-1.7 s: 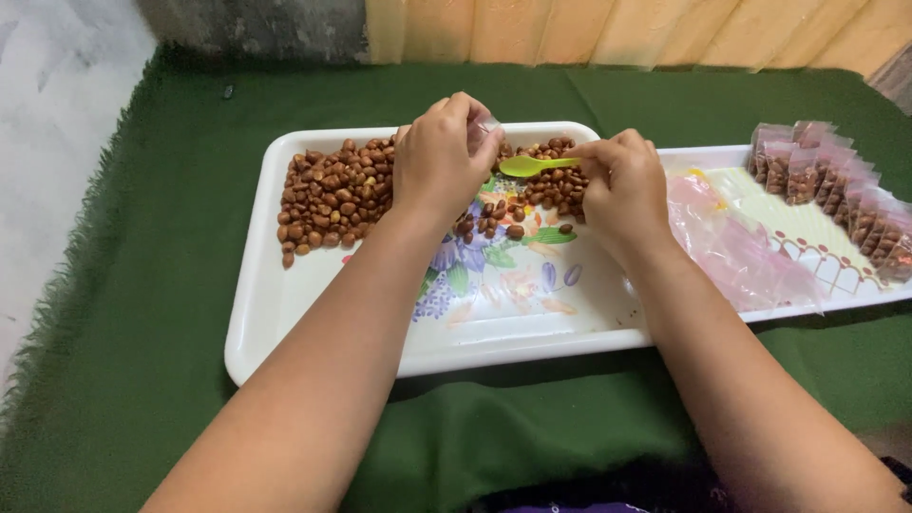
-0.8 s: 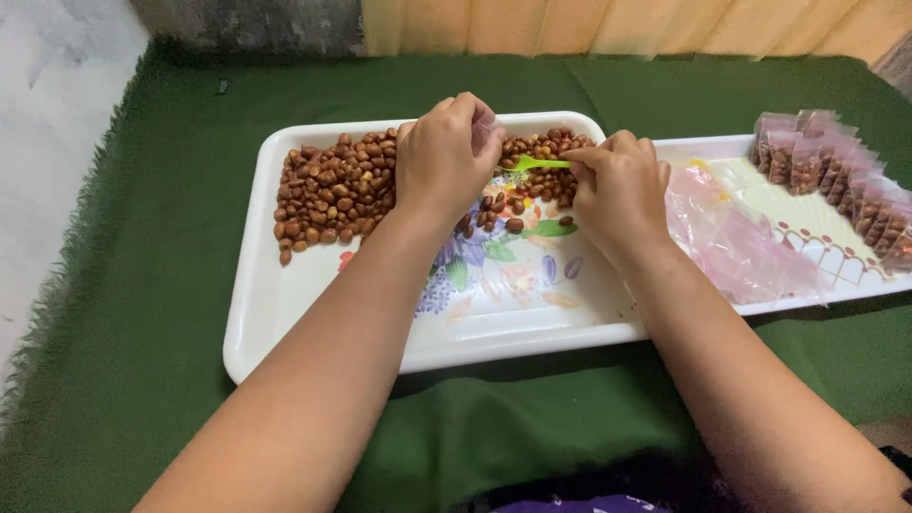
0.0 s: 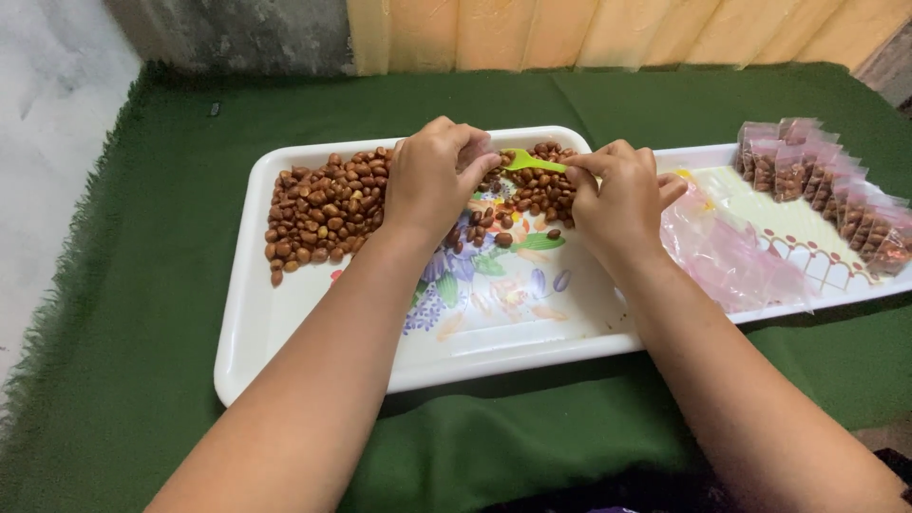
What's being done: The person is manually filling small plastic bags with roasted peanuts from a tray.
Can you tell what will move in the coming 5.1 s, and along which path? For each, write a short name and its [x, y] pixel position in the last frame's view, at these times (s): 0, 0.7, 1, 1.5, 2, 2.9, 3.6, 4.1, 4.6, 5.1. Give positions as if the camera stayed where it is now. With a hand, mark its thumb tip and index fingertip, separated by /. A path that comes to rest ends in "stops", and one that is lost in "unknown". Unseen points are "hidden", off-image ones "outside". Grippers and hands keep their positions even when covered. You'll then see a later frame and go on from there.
small lime-green plastic spoon: [536, 162] [545, 145] [540, 143] [536, 148] [536, 146] [543, 138] [534, 167] [531, 171] stops
small clear plastic bag: [477, 154] [472, 160] [479, 156] [483, 160] [484, 161] [483, 163] [466, 133] [473, 140] [474, 151] [478, 154]
left hand: [495, 165]/[482, 148] [491, 160]/[474, 134] [490, 160]/[473, 117] [498, 167]/[473, 105] [499, 165]/[473, 107] [497, 168]/[473, 108] [474, 140]/[460, 103] [483, 153]/[472, 114] [481, 161]/[477, 136] [493, 172]/[480, 134]
right hand: [575, 171]/[569, 166] [587, 154]/[579, 148] [585, 153]/[567, 152] [583, 153]/[565, 150] [583, 152]/[565, 144] [590, 148]/[570, 141] [570, 173]/[560, 175] [561, 184]/[558, 180] stops

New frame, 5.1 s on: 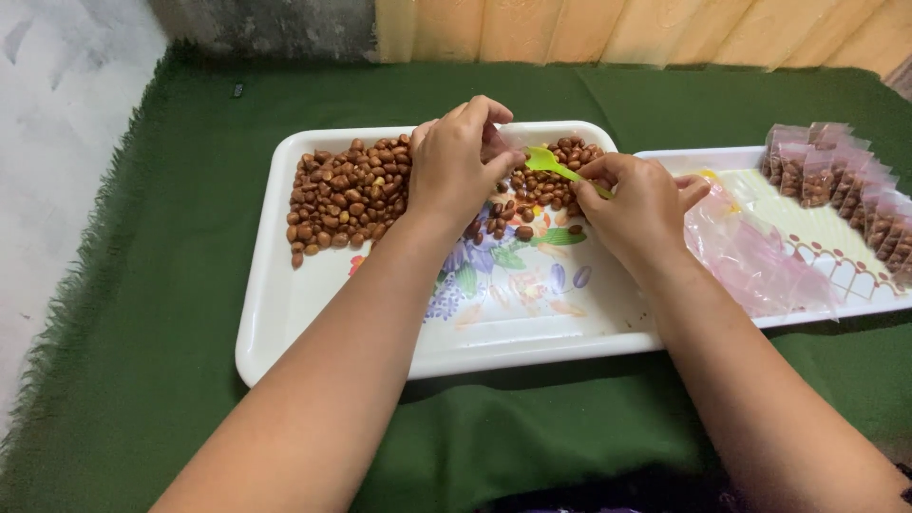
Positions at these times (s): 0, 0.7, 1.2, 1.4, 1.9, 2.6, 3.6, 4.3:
small lime-green plastic spoon: [557, 168] [557, 167] [557, 168] [555, 168] [556, 168] [555, 167] [561, 132] [565, 164]
left hand: [517, 164]/[506, 125] [498, 152]/[506, 114] [483, 140]/[508, 118] [483, 126]/[509, 112] [527, 133]/[509, 114] [522, 155]/[525, 122] [516, 162]/[493, 100] [512, 139]/[469, 76]
right hand: [583, 183]/[588, 180] [584, 186]/[586, 190] [583, 185]/[584, 192] [580, 184]/[587, 182] [581, 183]/[588, 181] [583, 185]/[587, 184] [589, 157]/[589, 157] [596, 169]/[590, 176]

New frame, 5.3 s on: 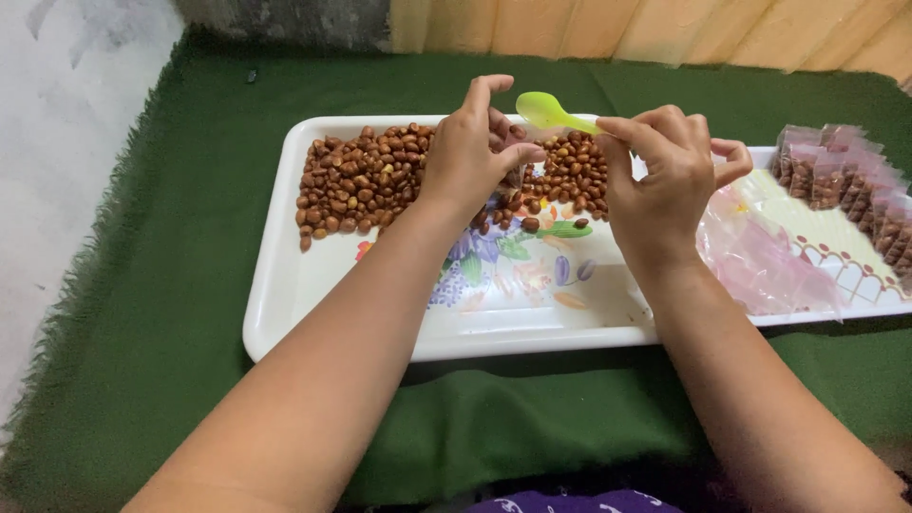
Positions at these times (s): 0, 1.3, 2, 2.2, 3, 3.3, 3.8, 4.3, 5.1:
small lime-green plastic spoon: [564, 120] [574, 158] [572, 163] [571, 163] [586, 149] [601, 134] [598, 142] [584, 154] [580, 163]
left hand: [542, 156]/[508, 81] [546, 170]/[536, 107] [538, 156]/[532, 98] [533, 152]/[530, 97] [536, 153]/[528, 96] [533, 150]/[526, 94] [533, 150]/[524, 96] [534, 151]/[525, 97] [538, 151]/[532, 96]
right hand: [607, 132]/[596, 131] [605, 168]/[605, 164] [606, 176]/[605, 172] [606, 176]/[603, 172] [615, 155]/[616, 149] [625, 145]/[629, 139] [626, 155]/[625, 148] [618, 170]/[618, 166] [614, 177]/[604, 175]

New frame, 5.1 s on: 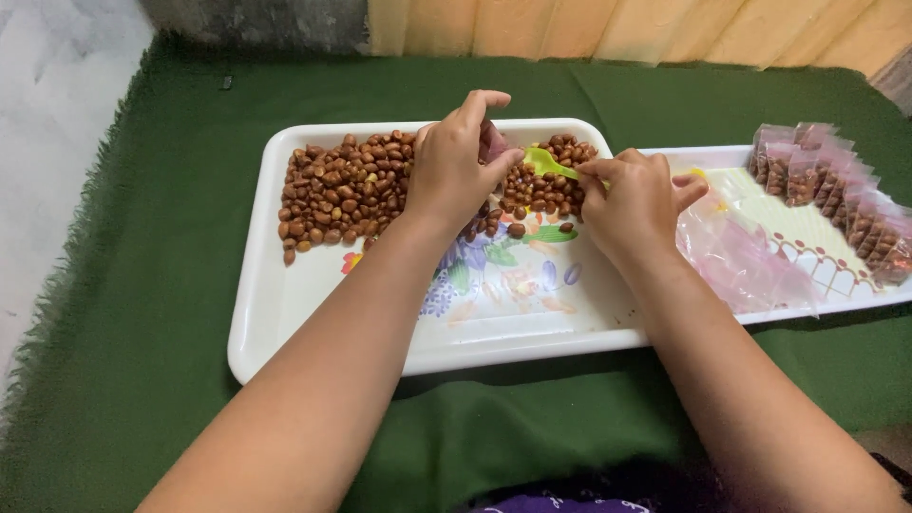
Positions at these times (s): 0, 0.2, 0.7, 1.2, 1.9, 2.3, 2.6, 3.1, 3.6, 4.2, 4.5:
small lime-green plastic spoon: [556, 167] [557, 170] [555, 169] [555, 168] [558, 168] [557, 167] [556, 169] [555, 167] [555, 161] [559, 159] [567, 144]
left hand: [513, 157]/[505, 104] [514, 156]/[505, 103] [510, 157]/[501, 104] [508, 157]/[499, 108] [513, 159]/[500, 106] [511, 157]/[500, 105] [518, 160]/[506, 108] [517, 156]/[507, 108] [522, 149]/[505, 108] [504, 145]/[488, 104] [521, 163]/[495, 120]
right hand: [590, 180]/[580, 178] [581, 179]/[583, 176] [585, 179]/[581, 180] [584, 179]/[581, 180] [583, 180]/[585, 176] [581, 180]/[584, 176] [582, 180]/[583, 174] [584, 179]/[577, 175] [587, 173]/[582, 176] [590, 172]/[585, 177] [595, 160]/[591, 160]

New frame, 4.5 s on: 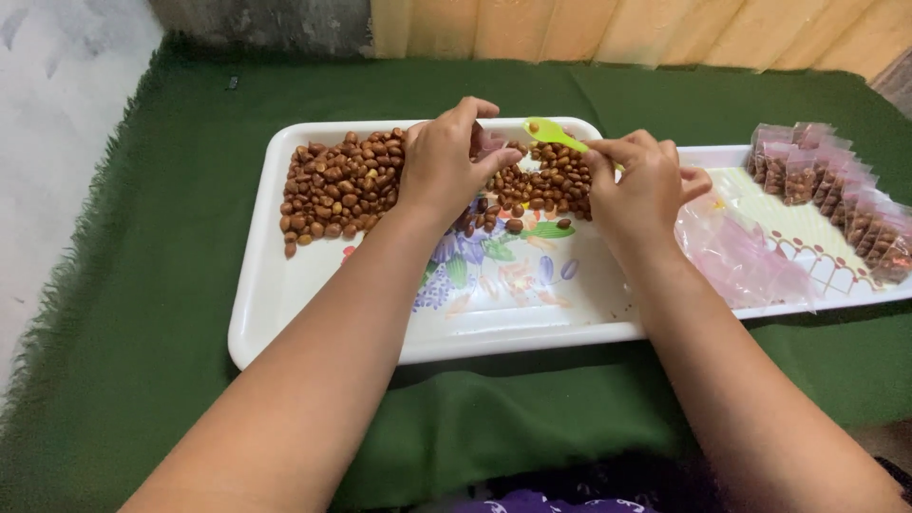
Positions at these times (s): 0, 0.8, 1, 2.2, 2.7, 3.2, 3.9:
small lime-green plastic spoon: [564, 138] [552, 162] [546, 162] [549, 121] [557, 150] [555, 150] [561, 155]
left hand: [519, 156]/[494, 114] [512, 143]/[486, 133] [508, 147]/[485, 135] [512, 148]/[488, 135] [514, 147]/[489, 128] stops
right hand: [592, 154]/[589, 155] [578, 168]/[573, 170] [573, 171]/[570, 169] [580, 134]/[572, 126] [580, 154]/[581, 153] [581, 159]/[581, 153] [595, 168]/[597, 165]

